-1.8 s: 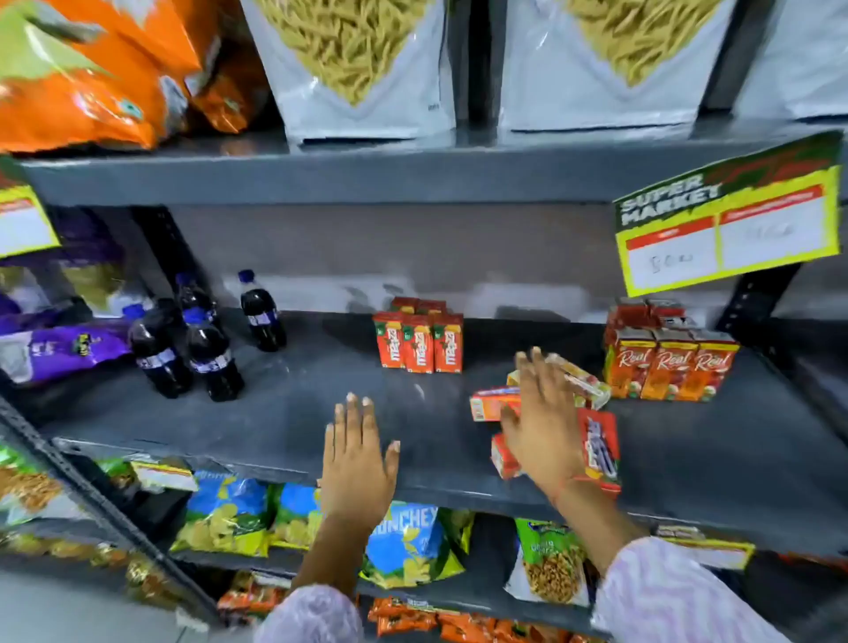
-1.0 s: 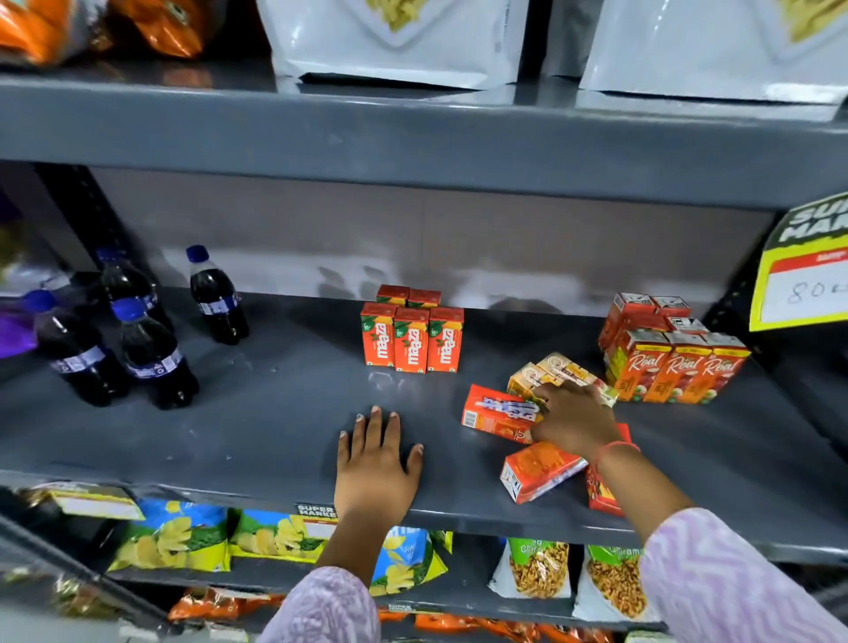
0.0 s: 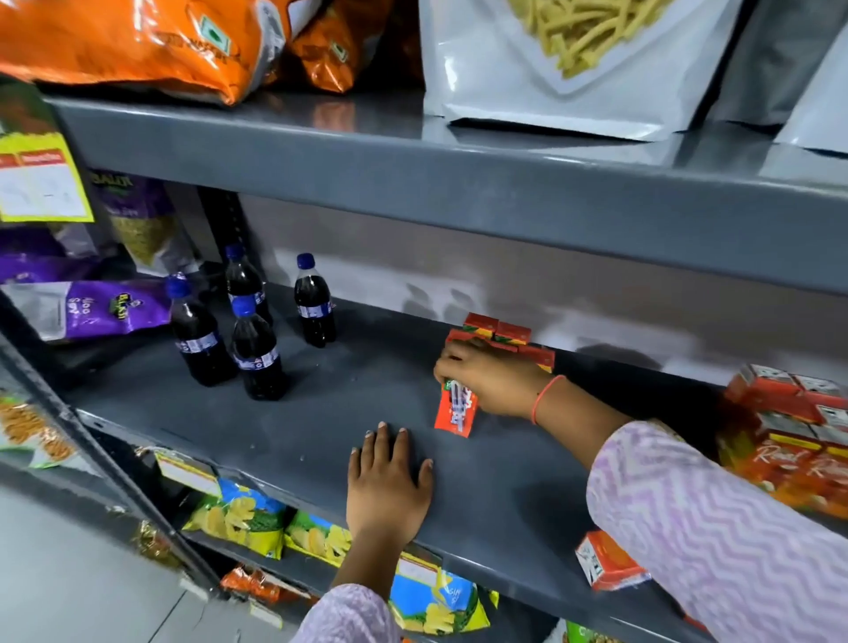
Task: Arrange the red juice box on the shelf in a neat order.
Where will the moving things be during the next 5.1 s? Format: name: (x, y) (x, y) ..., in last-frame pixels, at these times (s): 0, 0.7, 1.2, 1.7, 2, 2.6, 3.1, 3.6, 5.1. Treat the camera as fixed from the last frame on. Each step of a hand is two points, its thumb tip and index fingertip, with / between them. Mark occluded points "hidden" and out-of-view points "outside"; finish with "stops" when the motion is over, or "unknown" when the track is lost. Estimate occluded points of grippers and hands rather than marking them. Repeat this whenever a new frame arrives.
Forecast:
red Maaza juice box: (610, 561) (610, 561) (610, 561) (610, 561) (633, 552) (554, 433) (505, 421) (503, 424) (492, 419)
red Maaza juice box: (726, 604) (726, 604) (726, 604) (726, 604) (726, 604) (726, 604) (726, 604) (726, 604) (726, 567)
left hand: (426, 455)/(400, 421) (426, 454)/(401, 420) (426, 456)/(401, 422) (427, 458)/(401, 426) (424, 461)/(400, 429) (423, 455)/(399, 424) (430, 455)/(404, 422) (426, 457)/(400, 423) (448, 465)/(412, 432)
right hand: (470, 378)/(442, 372) (463, 392)/(457, 365) (455, 393)/(480, 376) (568, 424)/(568, 434) (697, 558)/(653, 505) (537, 409)/(543, 391) (501, 403)/(497, 382) (498, 415)/(523, 398) (687, 581)/(743, 564)

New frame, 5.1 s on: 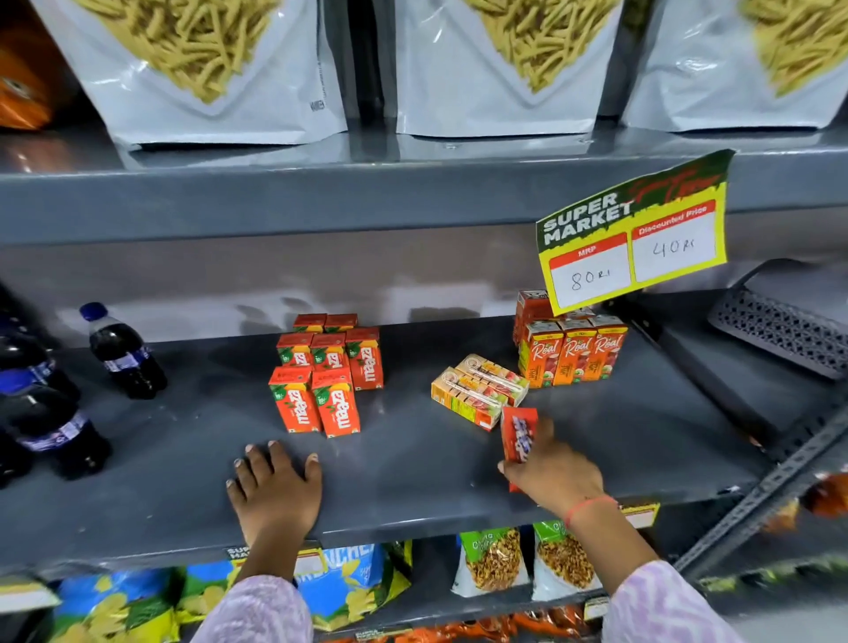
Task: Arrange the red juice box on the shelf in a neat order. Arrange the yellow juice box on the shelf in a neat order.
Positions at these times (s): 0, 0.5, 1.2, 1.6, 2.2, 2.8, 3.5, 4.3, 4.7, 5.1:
red Maaza juice box: (519, 440) (483, 463) (370, 397) (371, 393) (375, 391) stops
yellow Real juice box: (465, 399) (465, 399) (465, 399) (465, 399) (465, 399) (463, 398) (480, 407) (589, 395) stops
left hand: (309, 458)/(269, 442) (309, 455)/(267, 440) (311, 453)/(270, 438) (311, 451)/(270, 437) (310, 450)/(269, 435) (329, 470)/(301, 451) (416, 489)/(398, 467) (495, 432)/(472, 408) stops
right hand: (503, 463)/(536, 435) (485, 440)/(488, 393) (377, 384)/(353, 375) (389, 385)/(354, 363) (382, 371)/(368, 359) (481, 409)/(497, 388) (505, 424)/(504, 390) (613, 374)/(561, 364) (605, 372)/(580, 358) (603, 369)/(586, 349)

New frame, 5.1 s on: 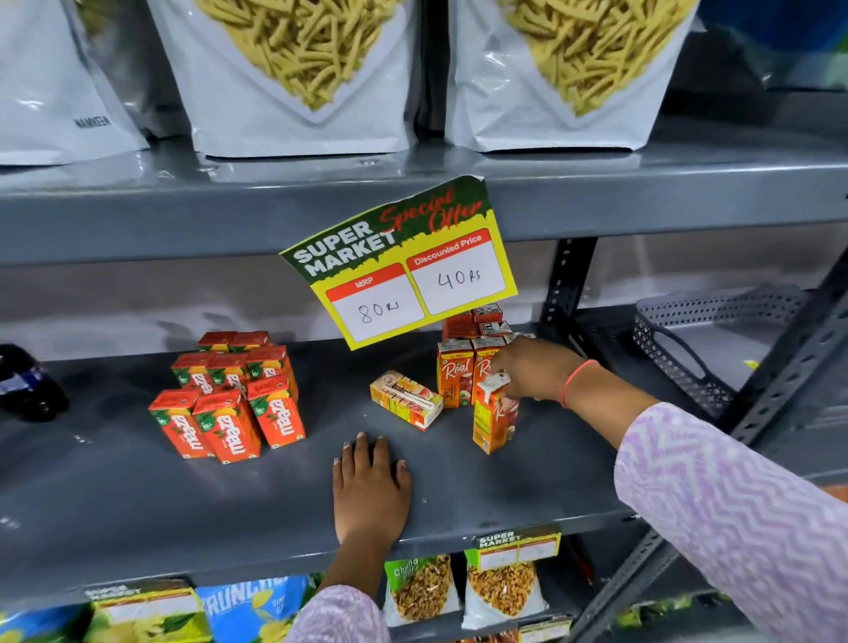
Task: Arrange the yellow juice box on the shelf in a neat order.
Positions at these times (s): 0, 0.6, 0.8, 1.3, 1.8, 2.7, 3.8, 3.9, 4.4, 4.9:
yellow Real juice box: (494, 414) (487, 409) (491, 406) (491, 406) (491, 406) (491, 406) (491, 406) (491, 406) (496, 401) (499, 443)
yellow Real juice box: (405, 399) (405, 399) (405, 399) (404, 413) (493, 500) (538, 407) (533, 402) (533, 402) (530, 400) (541, 440)
left hand: (400, 457)/(381, 431) (385, 455)/(375, 432) (385, 455)/(374, 431) (379, 460)/(373, 433) (382, 464)/(371, 435) (439, 452)/(426, 423) (470, 448)/(443, 413) (490, 440)/(457, 408) (493, 425)/(482, 428) (500, 466)/(486, 463)
right hand: (506, 391)/(494, 369) (460, 347)/(479, 323) (415, 401)/(424, 392) (409, 440)/(437, 405) (522, 536)/(529, 496) (573, 391)/(521, 369) (531, 402)/(557, 346) (529, 427)/(565, 383) (513, 424)/(520, 405) (522, 468)/(530, 447)

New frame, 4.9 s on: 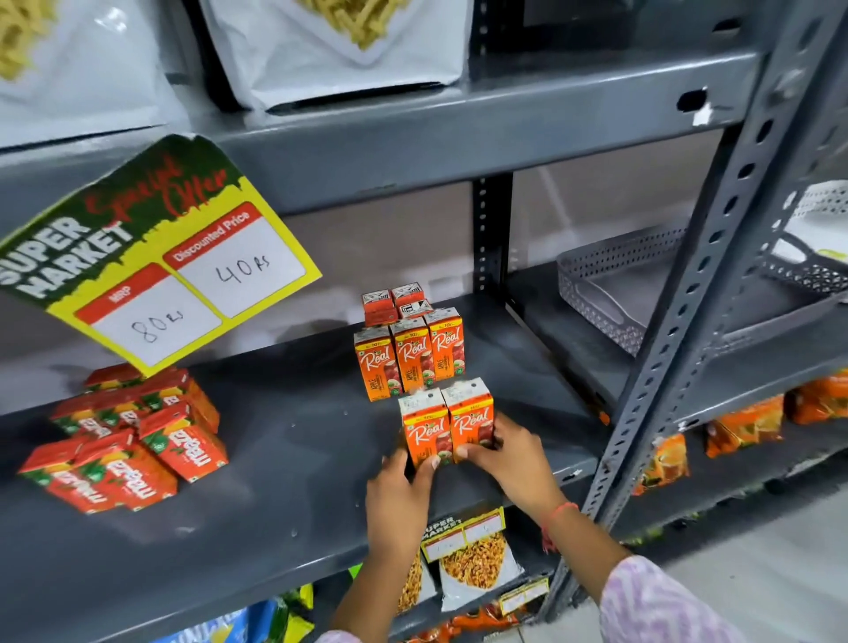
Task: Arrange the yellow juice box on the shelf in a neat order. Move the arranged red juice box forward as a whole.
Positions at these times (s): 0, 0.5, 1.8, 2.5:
red Maaza juice box: (69, 477) (69, 477) (83, 475) (40, 552)
red Maaza juice box: (127, 472) (127, 472) (142, 461) (109, 529)
red Maaza juice box: (184, 443) (184, 443) (192, 441) (169, 504)
left hand: (432, 452)/(420, 450) (307, 461)/(274, 452) (131, 486)/(99, 482) (85, 565)/(61, 562)
right hand: (455, 449)/(463, 425) (377, 490)/(377, 490) (140, 484)/(190, 451) (111, 566)/(175, 512)

